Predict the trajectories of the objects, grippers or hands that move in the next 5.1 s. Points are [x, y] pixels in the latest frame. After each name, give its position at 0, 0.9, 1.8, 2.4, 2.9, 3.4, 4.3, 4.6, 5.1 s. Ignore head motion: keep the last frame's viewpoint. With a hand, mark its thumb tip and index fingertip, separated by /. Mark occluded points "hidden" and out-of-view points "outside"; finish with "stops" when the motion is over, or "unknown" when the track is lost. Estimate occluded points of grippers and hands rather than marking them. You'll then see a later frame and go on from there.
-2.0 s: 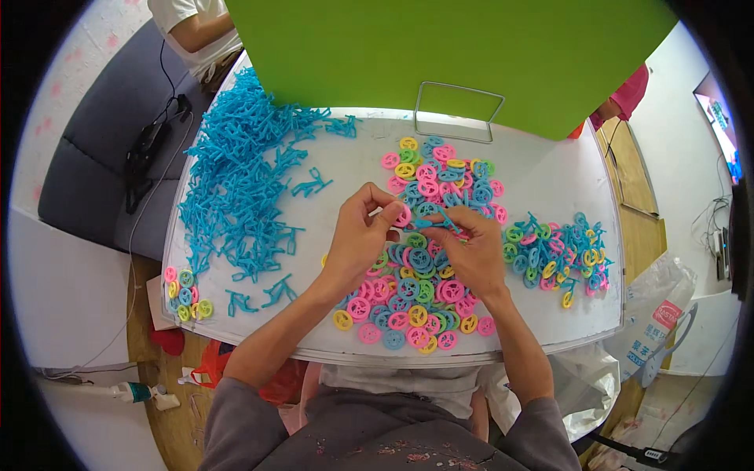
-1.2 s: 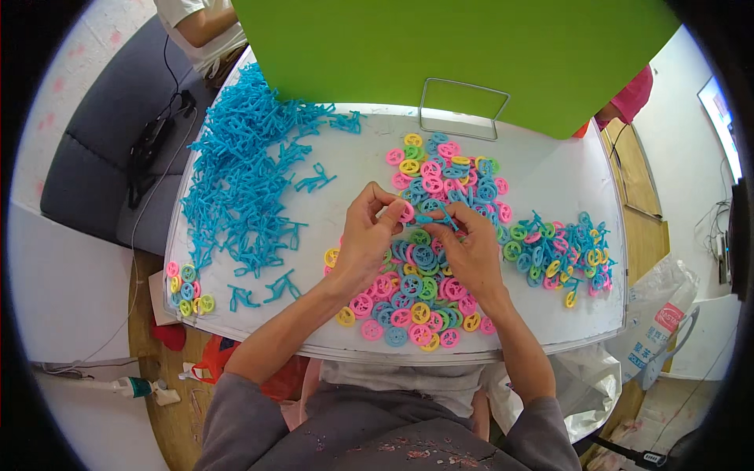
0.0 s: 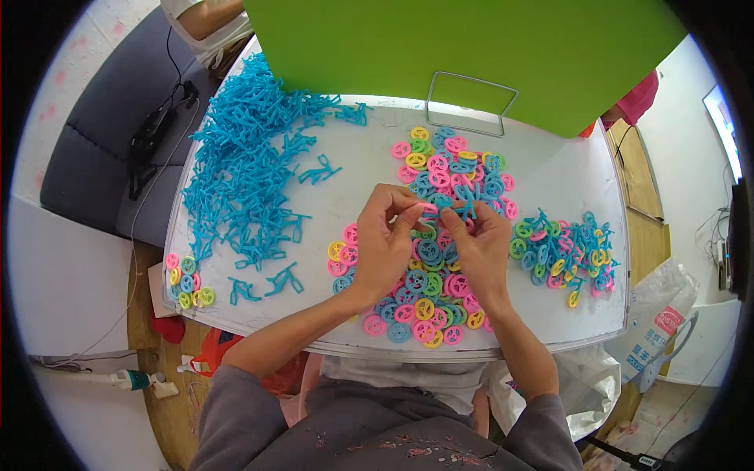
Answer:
blue plastic toy bike frame: [462, 208] [592, 240] hidden hidden hidden hidden hidden hidden hidden
blue plastic toy bike frame: [319, 172] [319, 172] [319, 172] [329, 175] [396, 181] [477, 192] [455, 211] [454, 203] [458, 202]
light blue plastic wheel: hidden hidden hidden hidden hidden [419, 192] [420, 202] [424, 198] [433, 205]
left hand: [418, 204]/[414, 206] [467, 382]/[508, 342] [461, 335]/[478, 315] [319, 180]/[318, 168] [435, 203]/[436, 186] [407, 197]/[405, 188] [417, 201]/[417, 197] [417, 202]/[420, 196] [418, 204]/[427, 194]
right hand: [444, 212]/[444, 210] [585, 234]/[595, 229] [519, 252]/[516, 231] [502, 194]/[498, 179] [465, 200]/[467, 182] [469, 199]/[467, 180] [449, 217]/[443, 203] [446, 211]/[445, 194] [453, 205]/[449, 208]

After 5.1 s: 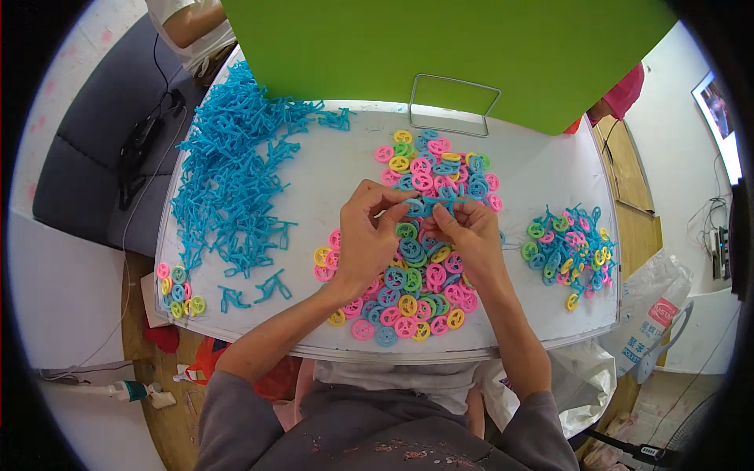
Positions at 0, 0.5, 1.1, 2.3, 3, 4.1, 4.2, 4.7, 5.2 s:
blue plastic toy bike frame: [441, 204] [438, 206] [435, 202] [461, 190] [460, 196] [453, 201] [451, 203] [447, 215] [441, 201]
light blue plastic wheel: [416, 207] [417, 209] [412, 204] [446, 198] hidden hidden hidden [447, 256] hidden
left hand: [402, 207]/[410, 197] [396, 208]/[415, 197] [397, 201]/[405, 194] [409, 252]/[409, 228] [416, 257]/[419, 234] [422, 217]/[425, 204] [422, 218]/[424, 203] [426, 217]/[429, 202] [415, 201]/[421, 188]
right hand: [437, 207]/[432, 210] [436, 206]/[431, 213] [432, 208]/[432, 204] [452, 204]/[449, 192] [446, 205]/[445, 202] [442, 213]/[442, 220] [441, 215]/[438, 220] [444, 218]/[430, 221] [436, 217]/[442, 194]

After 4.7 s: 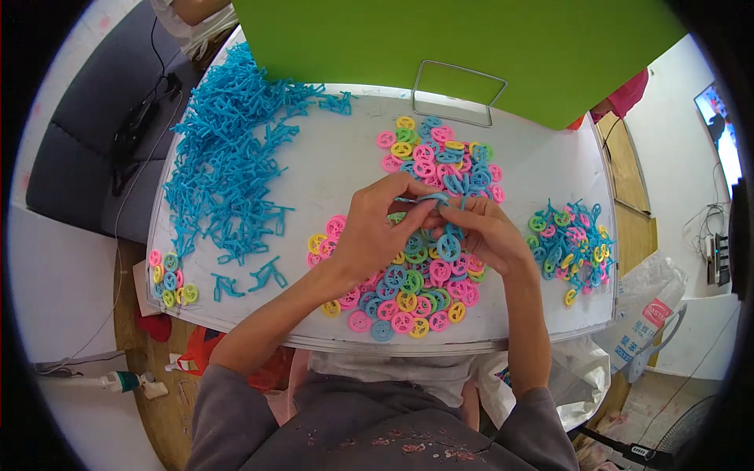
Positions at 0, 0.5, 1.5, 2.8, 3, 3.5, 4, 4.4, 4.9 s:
blue plastic toy bike frame: [450, 204] [444, 189] [438, 198] [455, 196] [542, 215] hidden hidden hidden hidden
light blue plastic wheel: [449, 246] hidden hidden [459, 226] hidden hidden hidden hidden hidden
light blue plastic wheel: [432, 198] [422, 189] [418, 204] [440, 198] [530, 208] hidden hidden hidden hidden
blue plastic toy bike frame: hidden hidden hidden hidden hidden [297, 142] [372, 188] [442, 183] [464, 178]
left hand: [429, 206]/[432, 190] [419, 188]/[424, 176] [410, 197]/[418, 192] [402, 185]/[406, 168] [309, 142]/[304, 125] [290, 151]/[292, 139] [382, 175]/[380, 170] [389, 181]/[395, 165] [390, 183]/[390, 173]
right hand: [447, 207]/[432, 210] [438, 206]/[445, 183] [430, 203]/[430, 201] [475, 202]/[470, 184] [548, 206]/[545, 198] [538, 190]/[523, 175] [419, 196]/[415, 168] [429, 197]/[438, 176] [459, 181]/[461, 179]

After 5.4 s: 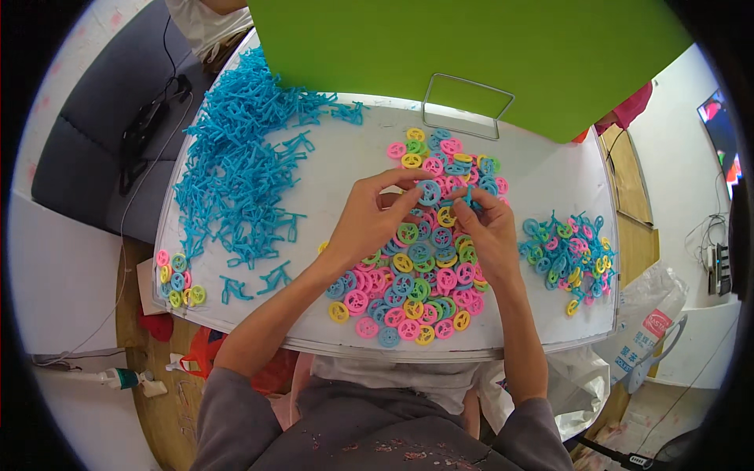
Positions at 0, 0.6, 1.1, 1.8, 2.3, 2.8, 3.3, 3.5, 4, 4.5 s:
blue plastic toy bike frame: [461, 197] [466, 195] [460, 203] [449, 214] [447, 215] [441, 215] [433, 210] [424, 213] [467, 200] [471, 193]
light blue plastic wheel: [428, 193] [436, 199] [429, 204] [428, 210] [424, 209] [423, 210] [418, 199] [412, 200] [492, 220] [493, 215]
left hand: [422, 194]/[431, 176] [428, 199]/[440, 181] [421, 201]/[431, 188] [404, 204]/[416, 192] [412, 207]/[422, 195] [404, 208]/[421, 198] [408, 192]/[416, 178] [409, 190]/[417, 182] [433, 236]/[437, 215] [425, 222]/[426, 204]
right hand: [454, 203]/[450, 197] [458, 201]/[452, 192] [449, 207]/[449, 202] [435, 214]/[435, 206] [442, 216]/[444, 206] [432, 218]/[434, 210] [443, 223]/[439, 199] [439, 233]/[433, 199] [461, 216]/[464, 201] [468, 202]/[468, 190]

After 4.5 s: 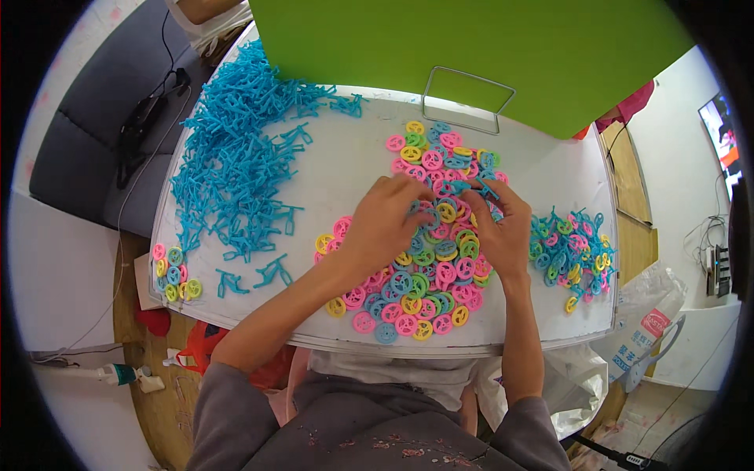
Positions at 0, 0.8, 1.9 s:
blue plastic toy bike frame: [471, 187] [452, 204] [457, 202]
left hand: [424, 215]/[426, 198] [420, 197]/[419, 195] [417, 199]/[426, 193]
right hand: [468, 196]/[469, 184] [456, 208]/[455, 196] [453, 200]/[442, 200]

